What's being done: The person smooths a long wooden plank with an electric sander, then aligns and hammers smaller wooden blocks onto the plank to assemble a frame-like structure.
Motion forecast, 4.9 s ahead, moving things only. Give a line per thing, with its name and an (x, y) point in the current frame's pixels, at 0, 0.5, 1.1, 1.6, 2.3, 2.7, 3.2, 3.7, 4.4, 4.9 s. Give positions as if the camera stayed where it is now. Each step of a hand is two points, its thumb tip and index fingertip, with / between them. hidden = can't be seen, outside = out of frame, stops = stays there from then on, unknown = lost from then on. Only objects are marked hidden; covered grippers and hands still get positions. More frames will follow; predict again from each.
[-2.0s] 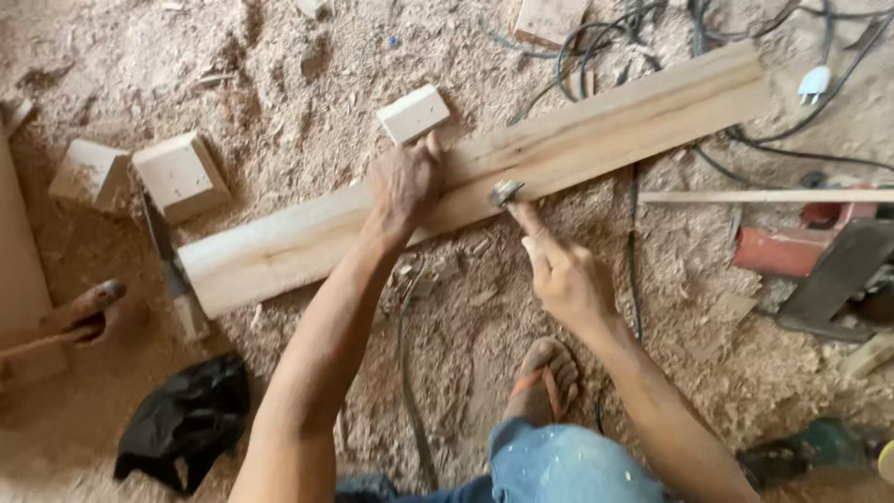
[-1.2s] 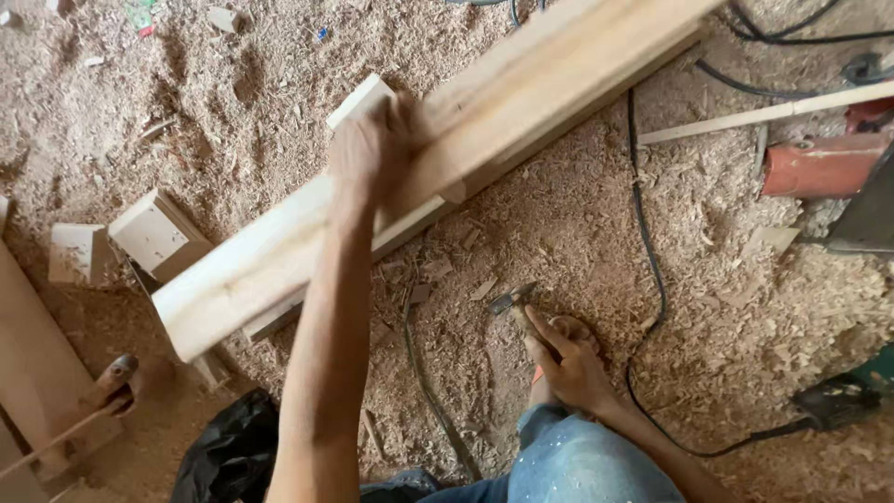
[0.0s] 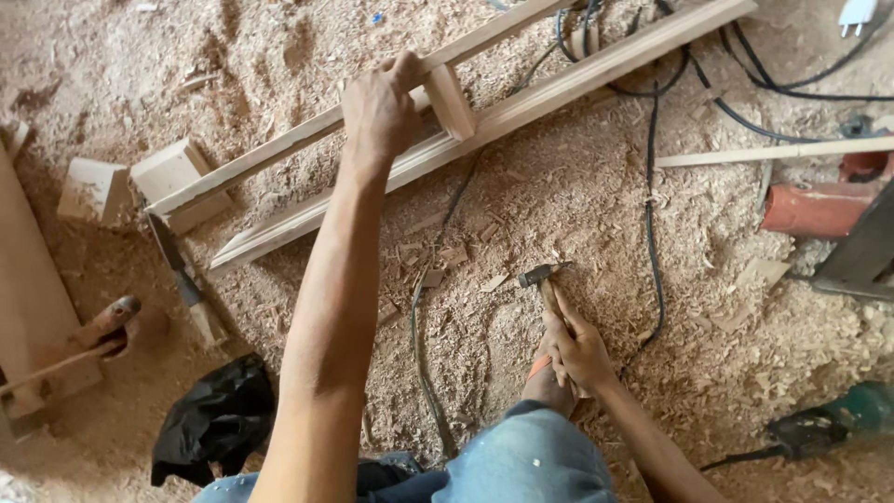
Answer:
long wooden frame of two planks with a crosspiece: (447, 105) (478, 175) (499, 209) (501, 194) (373, 268) (323, 353) (335, 469) (333, 440) (280, 465) (298, 457)
hammer with wooden handle: (550, 298) (550, 300) (562, 293) (564, 294) (483, 234) (436, 225) (433, 211) (426, 201) (432, 190) (422, 200)
left hand: (418, 95)/(412, 73) (473, 189)/(443, 200) (510, 254)/(480, 252) (497, 236)/(489, 231) (374, 322)/(365, 323) (320, 414)/(311, 393) outside/(312, 501) (340, 488)/(317, 472) (366, 307)/(256, 289) (372, 298)/(268, 290)
right hand: (549, 321)/(554, 284) (551, 326)/(555, 291) (560, 317)/(567, 288) (557, 315)/(550, 323) (488, 272)/(490, 262) (425, 243)/(442, 235) (417, 231)/(442, 235) (415, 220)/(433, 228) (427, 217)/(445, 206) (420, 231)/(433, 228)

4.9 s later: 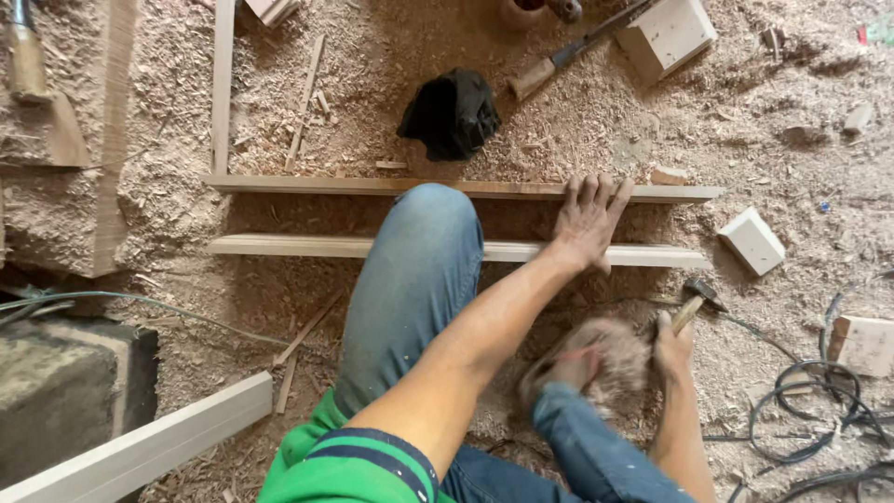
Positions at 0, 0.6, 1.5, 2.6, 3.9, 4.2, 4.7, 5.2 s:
hammer with wooden handle: (687, 310) (678, 311) (690, 329) (690, 329) (690, 329) (690, 329) (690, 329) (712, 334)
bevelled wooden block: (666, 35) (666, 35) (776, 177) (691, 229) (712, 244) stops
black plastic bag: (450, 115) (450, 115) (450, 115) (450, 115) (410, 91) (412, 80) (418, 74) (387, 59)
left hand: (604, 277)/(624, 177) (634, 234)/(616, 169) (834, 212)/(819, 110) (685, 209)/(709, 189) (415, 110)/(399, 101) (417, 104)/(400, 97) (434, 70)/(417, 60) (708, 184)/(702, 181)
right hand: (657, 309)/(656, 317) (659, 307)/(651, 316) (791, 288)/(819, 275) (692, 240)/(703, 238) (708, 344)/(704, 340) (703, 346)/(701, 343) (698, 347)/(695, 346) (705, 345)/(700, 354)

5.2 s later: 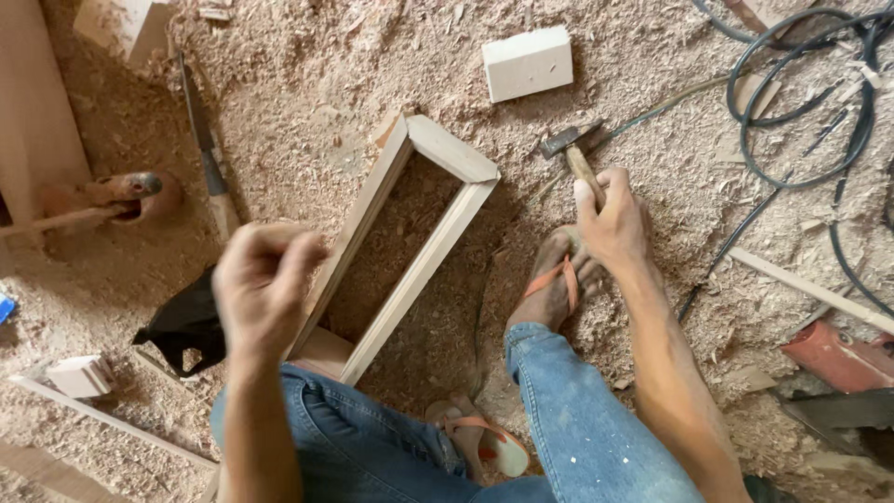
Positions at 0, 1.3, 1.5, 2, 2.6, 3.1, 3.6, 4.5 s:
hammer with wooden handle: (580, 168) (575, 105) (590, 101) (583, 113) (544, 143) (547, 121) (557, 146) (564, 157)
bevelled wooden block: (451, 149) (454, 154) (467, 151) (473, 149) (472, 146) (466, 148) (455, 167) (446, 173)
small metal nail: hidden hidden hidden (492, 160) (497, 161) (491, 168) (489, 180) (489, 180)
left hand: (307, 238)/(299, 243) (488, 167)/(480, 159) (496, 165)/(491, 151) (496, 166)/(494, 152) (498, 167)/(494, 108) (489, 174)/(479, 110) (450, 178)/(476, 172) (417, 185)/(463, 172)
right hand: (583, 188)/(596, 190) (585, 147)/(589, 110) (600, 145)/(607, 107) (595, 158)/(603, 120) (566, 171)/(558, 131) (567, 171)/(551, 131) (563, 178)/(567, 152) (571, 192)/(579, 161)

